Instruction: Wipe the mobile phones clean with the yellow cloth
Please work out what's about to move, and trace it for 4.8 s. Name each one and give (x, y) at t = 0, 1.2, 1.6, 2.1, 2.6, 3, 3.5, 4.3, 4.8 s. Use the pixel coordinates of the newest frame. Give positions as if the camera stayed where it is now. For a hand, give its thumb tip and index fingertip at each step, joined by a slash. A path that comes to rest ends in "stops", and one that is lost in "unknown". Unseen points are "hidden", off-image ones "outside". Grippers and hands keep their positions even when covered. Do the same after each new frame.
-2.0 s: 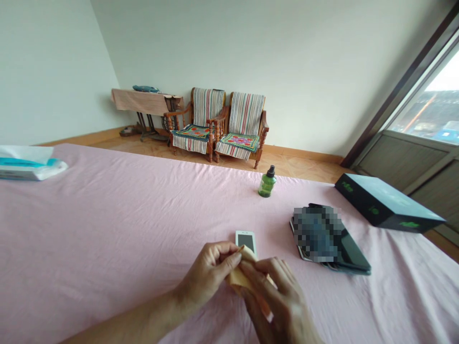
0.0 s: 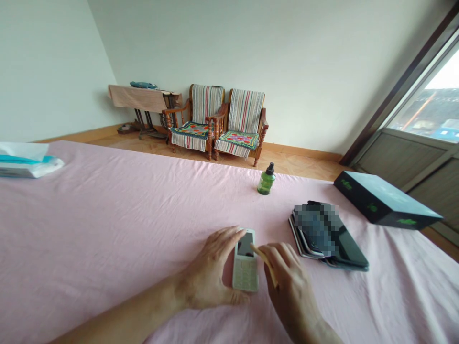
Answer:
white keypad mobile phone: (245, 261) (239, 266) (236, 265) (239, 266) stops
yellow cloth: (267, 262) (252, 278) (244, 278) (253, 278) (264, 274) (265, 287) (267, 272) (261, 295) (256, 276)
left hand: (250, 304)/(249, 233) (242, 315)/(247, 232) (239, 313)/(247, 228) (245, 309)/(245, 229) (238, 312)/(241, 223) stops
right hand: (265, 258)/(256, 255) (247, 273)/(240, 277) (239, 275)/(233, 281) (249, 272)/(241, 281) (259, 274)/(246, 274) (263, 284)/(262, 303) (264, 276)/(249, 277) (258, 286)/(247, 300) (255, 274)/(240, 277)

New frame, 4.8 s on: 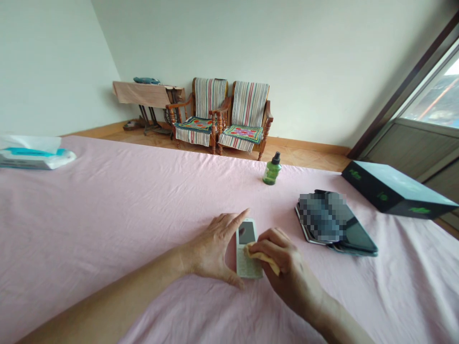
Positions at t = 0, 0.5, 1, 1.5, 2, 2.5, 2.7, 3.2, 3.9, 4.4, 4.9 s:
yellow cloth: (263, 257) (258, 272) (273, 266) (265, 264) (248, 267) (274, 263) (271, 266) (258, 268) (278, 264) (268, 269) (258, 270)
left hand: (244, 289)/(249, 211) (245, 289)/(249, 210) (247, 290)/(248, 210) (248, 286)/(248, 209) (248, 283)/(249, 209) (250, 284)/(247, 208) (250, 284)/(248, 208) (249, 279)/(248, 208) (246, 283)/(246, 207) (246, 282)/(248, 207) (244, 274)/(248, 208)
right hand: (262, 256)/(247, 257) (255, 263)/(247, 277) (268, 267)/(255, 272) (262, 262)/(252, 267) (247, 263)/(237, 269) (271, 260)/(264, 268) (270, 264)/(258, 269) (252, 266)/(243, 272) (276, 263)/(268, 269) (266, 269)/(256, 277) (255, 265)/(243, 274)

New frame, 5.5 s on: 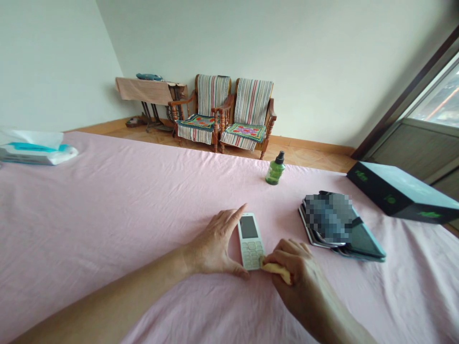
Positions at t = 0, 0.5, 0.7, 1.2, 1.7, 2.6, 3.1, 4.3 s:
white keypad mobile phone: (249, 242) (249, 240) (251, 242) (251, 243) (252, 241) (250, 260) (250, 259) (257, 244)
yellow cloth: (276, 270) (255, 277) (270, 267) (280, 275) (256, 275) (269, 258) (274, 246) (290, 227)
right hand: (271, 268)/(264, 278) (251, 271)/(243, 280) (260, 265)/(247, 270) (271, 268)/(266, 284) (253, 266)/(245, 282) (269, 256)/(258, 263) (272, 244)/(263, 248) (289, 227)/(277, 217)

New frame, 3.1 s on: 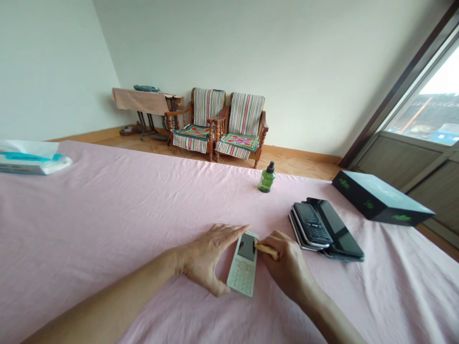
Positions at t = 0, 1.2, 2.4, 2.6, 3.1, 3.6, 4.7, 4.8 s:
white keypad mobile phone: (244, 263) (250, 248) (252, 238) (253, 236) (244, 240) (245, 242) (249, 251) (249, 253)
yellow cloth: (266, 250) (280, 232) (254, 266) (248, 271) (285, 237) (272, 238) (279, 235) (278, 237)
left hand: (228, 297)/(252, 229) (241, 272)/(257, 247) (247, 263)/(253, 262) (248, 262)/(251, 267) (232, 255)/(247, 248) (241, 250)/(245, 252) (254, 288)/(253, 229) (242, 285)/(257, 234)
right hand: (265, 248)/(256, 253) (279, 231)/(269, 223) (251, 259)/(237, 248) (247, 265)/(230, 254) (281, 236)/(273, 220) (268, 236)/(260, 241) (272, 231)/(267, 222) (271, 231)/(267, 222)

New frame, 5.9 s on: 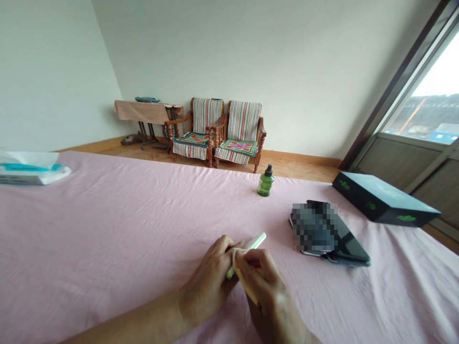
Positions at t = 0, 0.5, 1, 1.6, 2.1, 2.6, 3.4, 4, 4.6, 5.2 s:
white keypad mobile phone: (247, 248) (244, 259) (243, 252) (244, 252) (246, 244) (251, 242) (255, 235) (239, 238) (240, 237) (243, 241)
yellow cloth: (243, 277) (270, 248) (251, 262) (260, 257) (271, 248) (277, 239) (256, 260) (277, 238) (270, 243) (275, 240)
left hand: (244, 268)/(254, 271) (232, 273)/(242, 265) (231, 262)/(237, 265) (230, 262)/(237, 266) (237, 257)/(240, 260) (240, 264)/(247, 264) (239, 263)/(247, 264) (222, 235)/(229, 235) (223, 235)/(231, 238) (227, 241)/(235, 243)
right hand: (243, 272)/(227, 257) (268, 243)/(256, 231) (252, 257)/(236, 246) (260, 252)/(244, 241) (268, 241)/(255, 231) (273, 234)/(265, 222) (255, 253)/(240, 244) (277, 235)/(267, 222) (264, 239)/(263, 251) (273, 236)/(263, 228)

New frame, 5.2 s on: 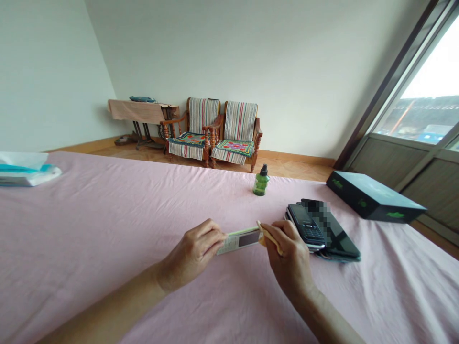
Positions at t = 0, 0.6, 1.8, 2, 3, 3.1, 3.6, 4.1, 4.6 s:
yellow cloth: (270, 238) (231, 259) (268, 242) (264, 244) (228, 269) (226, 267) (266, 260) (255, 272) (256, 274)
left hand: (222, 241)/(230, 242) (224, 244)/(229, 217) (221, 241)/(226, 239) (225, 248)/(232, 238) (233, 254)/(236, 241) (232, 254)/(236, 241) (232, 249)/(232, 247) (234, 252)/(236, 252) (235, 256)/(239, 256)
right hand: (268, 234)/(258, 227) (231, 259)/(216, 247) (265, 237)/(256, 226) (264, 239)/(253, 228) (237, 281)/(222, 253) (234, 284)/(218, 256) (262, 254)/(252, 235) (253, 265)/(242, 256) (254, 264)/(241, 259)

